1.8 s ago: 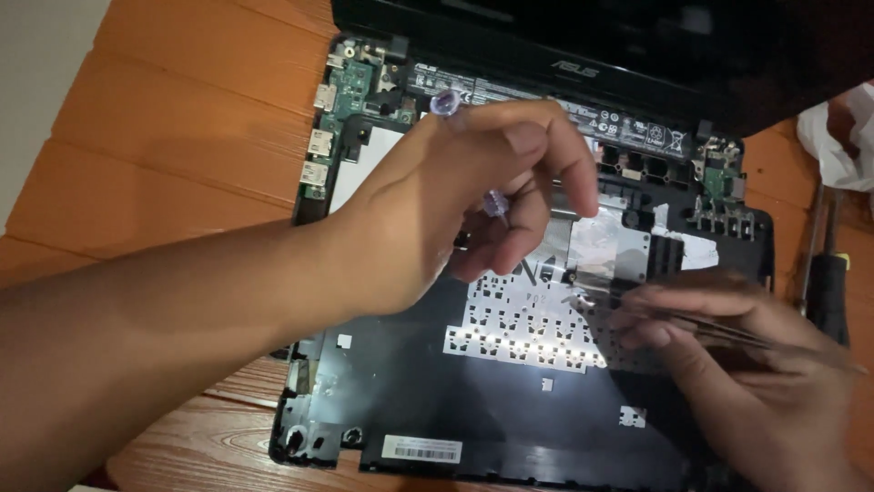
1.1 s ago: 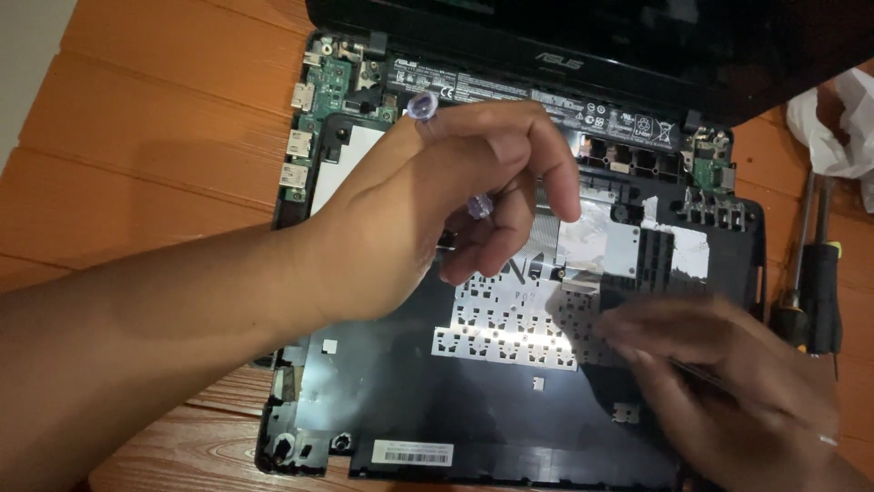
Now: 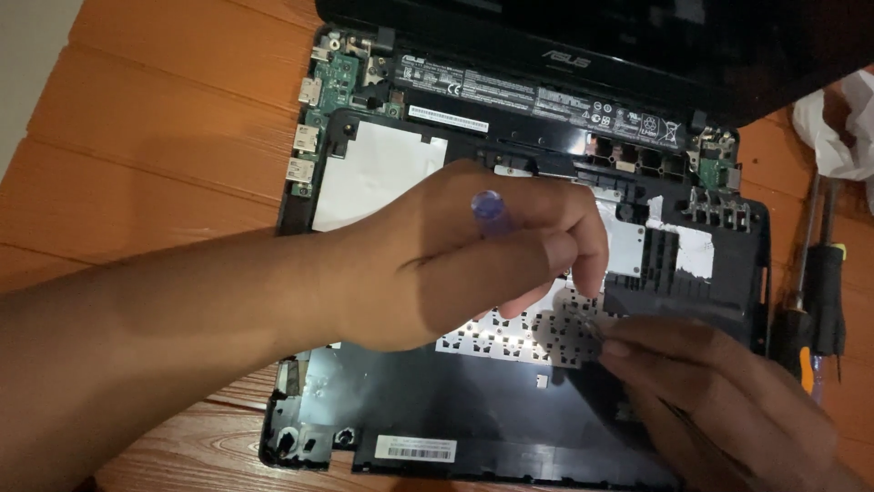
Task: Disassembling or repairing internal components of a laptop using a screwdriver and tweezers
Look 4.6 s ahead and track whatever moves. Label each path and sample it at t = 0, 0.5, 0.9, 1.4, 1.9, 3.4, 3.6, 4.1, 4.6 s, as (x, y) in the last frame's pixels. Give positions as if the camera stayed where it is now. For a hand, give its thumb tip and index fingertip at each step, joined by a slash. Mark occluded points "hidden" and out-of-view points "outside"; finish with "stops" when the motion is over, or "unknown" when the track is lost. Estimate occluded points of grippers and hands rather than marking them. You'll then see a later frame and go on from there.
clear purple-handled screwdriver: (497, 228) (495, 228) (478, 207) (478, 197) stops
metal tweezers: (690, 421) (684, 417) (679, 414) (677, 412) (692, 407) (679, 423) (668, 423) (678, 422) (636, 432)
left hand: (570, 240)/(579, 304) (562, 236)/(579, 304) (549, 217)/(564, 289) (548, 214)/(561, 291) (553, 216)/(565, 286) (554, 215)/(565, 287) (555, 212)/(568, 288) (551, 216)/(565, 287) (550, 217)/(568, 285)
right hand: (616, 389)/(597, 351) (618, 386)/(598, 353) (622, 386)/(601, 357) (612, 414)/(608, 330) (652, 442)/(610, 355) (594, 393)/(604, 401) (610, 402)/(600, 378) (624, 376)/(607, 349) (592, 470)/(580, 403)

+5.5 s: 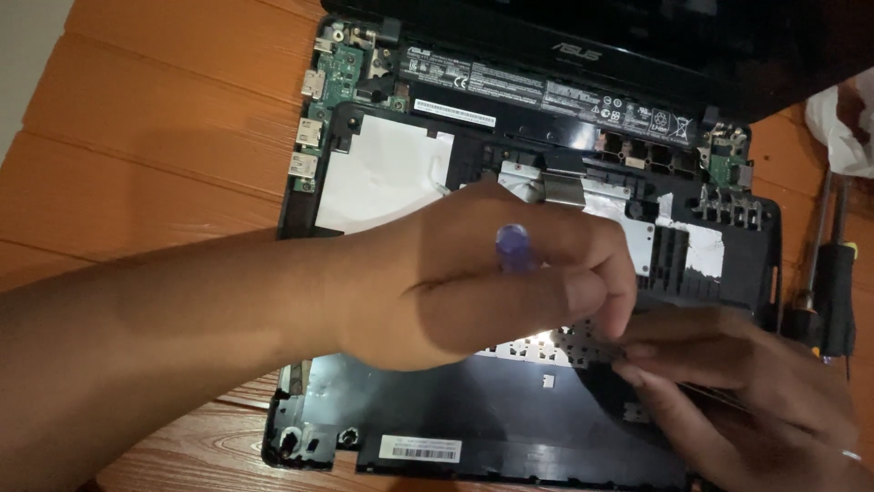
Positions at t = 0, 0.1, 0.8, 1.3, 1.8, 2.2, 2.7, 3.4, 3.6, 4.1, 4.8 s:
clear purple-handled screwdriver: (518, 261) (516, 261) (516, 262) (516, 264) (517, 265) (507, 227) (507, 227) (504, 246) (505, 247) (505, 246) (504, 233)
metal tweezers: (717, 396) (716, 396) (674, 425) (633, 432) (671, 422) (720, 400) (722, 404) (723, 404) (696, 428) (669, 428) (760, 374)
left hand: (591, 284)/(605, 340) (590, 285)/(603, 338) (589, 293)/(592, 347) (586, 290)/(600, 341) (588, 291)/(597, 347) (588, 240)/(588, 325) (595, 248)/(589, 333) (582, 268)/(588, 333) (583, 267)/(591, 336) (590, 264)/(592, 337) (587, 256)/(584, 336)
right hand: (625, 376)/(617, 351) (622, 383)/(619, 351) (598, 395)/(601, 375) (583, 458)/(574, 402) (618, 378)/(588, 368) (628, 363)/(612, 347) (620, 376)/(618, 350) (646, 391)/(635, 349) (627, 396)/(652, 412) (623, 407)/(625, 397) (662, 356)/(666, 343)

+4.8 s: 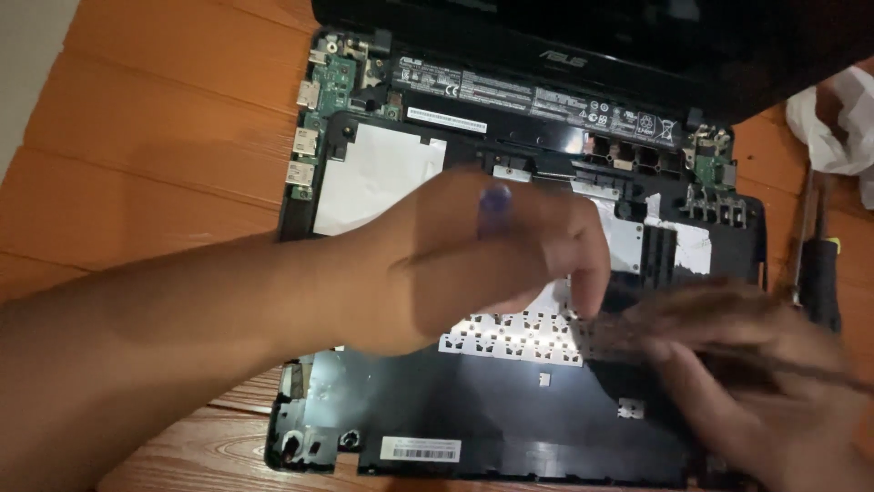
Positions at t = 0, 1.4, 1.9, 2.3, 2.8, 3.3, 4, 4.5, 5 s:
clear purple-handled screwdriver: (493, 225) (488, 251) (486, 261) (487, 262) (484, 276) (488, 288) stops
metal tweezers: (744, 358) (752, 326) (744, 315) (733, 305) (727, 314) (720, 316) (730, 326) (738, 329) (711, 350)
left hand: (572, 243)/(572, 323) (548, 211)/(579, 275) (547, 228)/(574, 291) (546, 235)/(576, 288) (549, 256)/(579, 301) (558, 277)/(584, 313) (558, 282)/(577, 322) (563, 275)/(578, 316) (564, 274)/(577, 317)
right hand: (651, 344)/(655, 332) (664, 322)/(639, 312) (659, 322)/(646, 298) (651, 333)/(713, 216) (639, 333)/(623, 328) (639, 326)/(643, 298) (633, 332)/(640, 314) (642, 326)/(630, 334) (630, 344)/(635, 324)

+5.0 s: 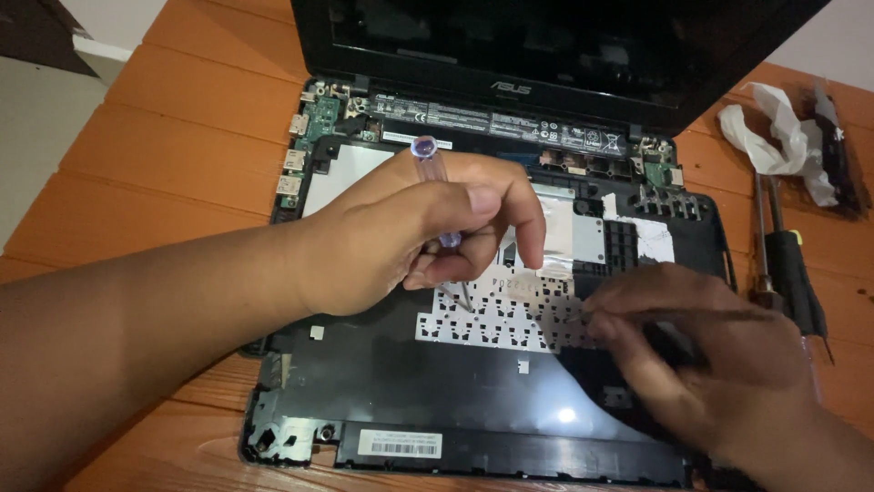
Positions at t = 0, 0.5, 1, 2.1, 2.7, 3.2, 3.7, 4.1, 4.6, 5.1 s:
clear purple-handled screwdriver: (448, 232) (449, 232) (449, 230) (463, 221) stops
metal tweezers: (680, 316) (670, 265) (705, 268) (712, 237) (717, 249) (702, 233) (699, 241) (698, 269) (711, 262) (691, 323)
right hand: (605, 323)/(607, 302) (605, 295)/(619, 278) (624, 292)/(641, 280) (672, 283)/(668, 277) (679, 296)/(659, 292) (667, 281)/(653, 273) (661, 286)/(644, 285) (641, 302)/(645, 293) (651, 297)/(638, 289) (640, 326)/(646, 327)

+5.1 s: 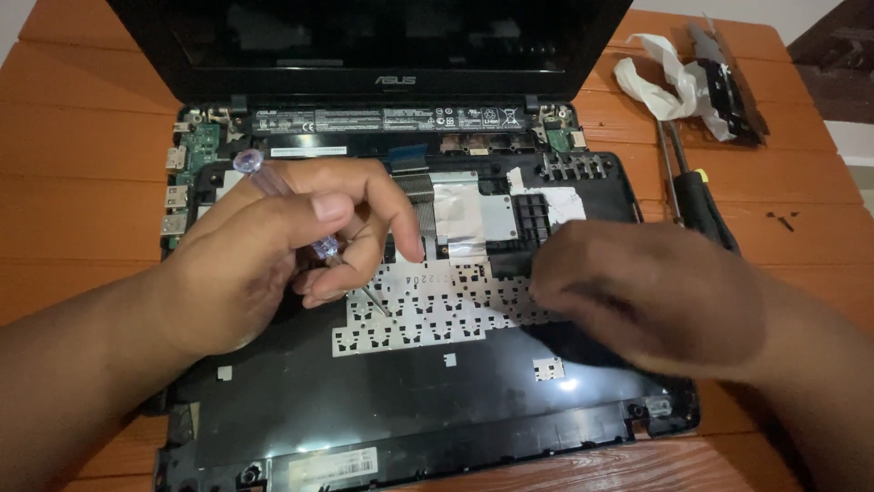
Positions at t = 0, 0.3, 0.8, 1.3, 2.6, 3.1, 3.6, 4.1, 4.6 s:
metal tweezers: (594, 290) (589, 278) (580, 259) (577, 265) (584, 242) (584, 287) (589, 328) (575, 300) (577, 315)
right hand: (551, 302)/(553, 302) (550, 301)/(538, 303) (539, 291)/(530, 279) (527, 297)/(523, 284) (531, 290)/(524, 278) (526, 313)/(523, 312) (528, 330)/(525, 328) (522, 323)/(518, 310) (517, 323)/(510, 325)

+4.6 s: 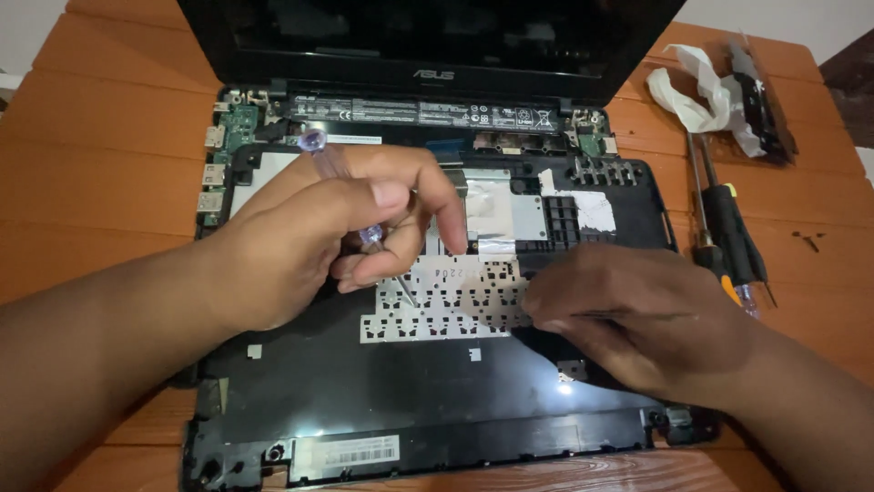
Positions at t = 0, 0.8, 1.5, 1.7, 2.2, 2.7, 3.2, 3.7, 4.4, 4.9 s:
clear purple-handled screwdriver: (367, 231) (366, 232) (358, 228) (356, 227) (375, 253) (381, 261) stops
metal tweezers: (609, 316) (621, 307) (635, 304) (632, 316) (620, 318) (626, 318) (608, 345) (610, 341) (637, 309) (620, 335)
left hand: (400, 191)/(458, 254) (405, 197)/(460, 254) (389, 190)/(458, 246) (387, 191)/(455, 242) (392, 225)/(471, 274) (407, 244)/(472, 289) (405, 237)/(475, 287) stops
right hand: (547, 320)/(541, 321) (538, 331)/(532, 301) (551, 323)/(540, 297) (552, 329)/(538, 316) (543, 332)/(529, 319) (544, 329)/(532, 315) (527, 343)/(509, 326) (520, 346)/(508, 321) (546, 316)/(540, 313) (539, 340)/(528, 317)

